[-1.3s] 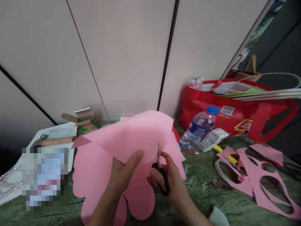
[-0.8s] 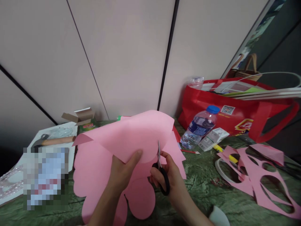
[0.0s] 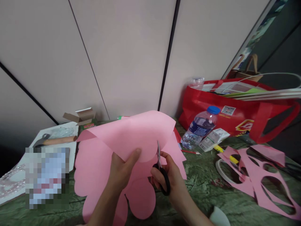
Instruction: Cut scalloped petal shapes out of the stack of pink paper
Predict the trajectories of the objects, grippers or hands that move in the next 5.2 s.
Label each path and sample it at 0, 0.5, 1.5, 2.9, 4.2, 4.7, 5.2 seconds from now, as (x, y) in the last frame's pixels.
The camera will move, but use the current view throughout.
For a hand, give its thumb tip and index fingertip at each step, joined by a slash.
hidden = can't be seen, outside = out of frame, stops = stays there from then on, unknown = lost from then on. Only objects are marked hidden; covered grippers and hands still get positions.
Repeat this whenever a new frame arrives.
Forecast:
left hand: (138, 147)/(136, 143) (138, 147)/(135, 142) (136, 146)/(135, 141) (149, 153)/(148, 149) (148, 152)/(139, 143) (148, 153)/(141, 144) (148, 153)/(144, 148)
right hand: (149, 167)/(155, 155) (149, 168)/(154, 155) (147, 166)/(153, 157) (151, 166)/(151, 161) (150, 168)/(154, 166) stops

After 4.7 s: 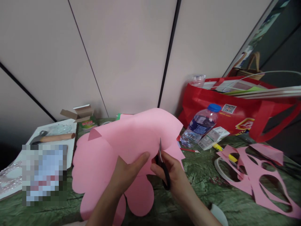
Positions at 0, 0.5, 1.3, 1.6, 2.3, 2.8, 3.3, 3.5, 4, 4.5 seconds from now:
left hand: (147, 150)/(140, 141) (147, 151)/(143, 145) (148, 152)/(145, 152) (148, 152)/(145, 151) (146, 152)/(145, 150) (146, 152)/(145, 150) (145, 151)/(144, 151) (145, 151)/(143, 151) stops

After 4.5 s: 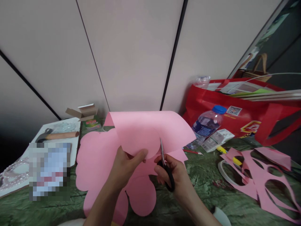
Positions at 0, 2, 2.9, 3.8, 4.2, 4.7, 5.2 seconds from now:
black-handled scissors: (164, 164) (170, 170) (163, 161) stops
curled pink paper sheet: (148, 132) (146, 139) (154, 139) (156, 139) stops
left hand: (147, 150)/(145, 152) (144, 143)/(145, 144) (145, 142)/(146, 134) (147, 145)/(142, 133) (147, 144)/(143, 132) (146, 144)/(144, 132) (146, 145)/(147, 137)
right hand: (151, 165)/(155, 164) (167, 180)/(149, 173) (157, 164)/(152, 163) (154, 168)/(158, 163) (154, 167)/(156, 162) (153, 166)/(156, 164) (151, 167)/(159, 167)

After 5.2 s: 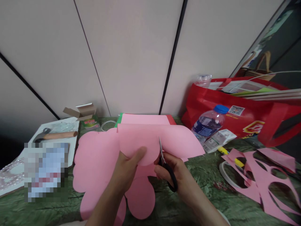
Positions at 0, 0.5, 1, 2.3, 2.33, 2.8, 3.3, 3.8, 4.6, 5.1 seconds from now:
curled pink paper sheet: (155, 140) (155, 140) (155, 140) (153, 142) (153, 142) (155, 139) (147, 139) (155, 144) stops
left hand: (144, 146)/(146, 137) (143, 146)/(145, 140) (141, 147)/(144, 142) (138, 147)/(141, 143) (138, 146)/(141, 143) (145, 148)/(148, 145) (143, 148)/(143, 150) (146, 150)/(146, 149) stops
right hand: (149, 169)/(158, 169) (151, 166)/(157, 169) (151, 166)/(156, 171) (149, 172)/(153, 173) (149, 172)/(153, 173) (152, 167)/(155, 173) (149, 169)/(151, 170) (152, 169)/(156, 170) stops

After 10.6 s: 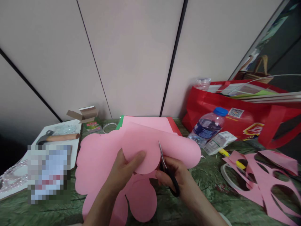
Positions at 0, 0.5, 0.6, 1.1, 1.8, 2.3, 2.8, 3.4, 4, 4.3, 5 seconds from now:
left hand: (146, 150)/(144, 152) (145, 150)/(143, 150) (145, 150)/(144, 149) (144, 150)/(143, 148) (139, 144)/(139, 148) (145, 149)/(140, 149) (147, 149)/(141, 150) (147, 150)/(140, 149) (147, 150)/(139, 149) (145, 149)/(138, 147) (147, 152)/(143, 148)

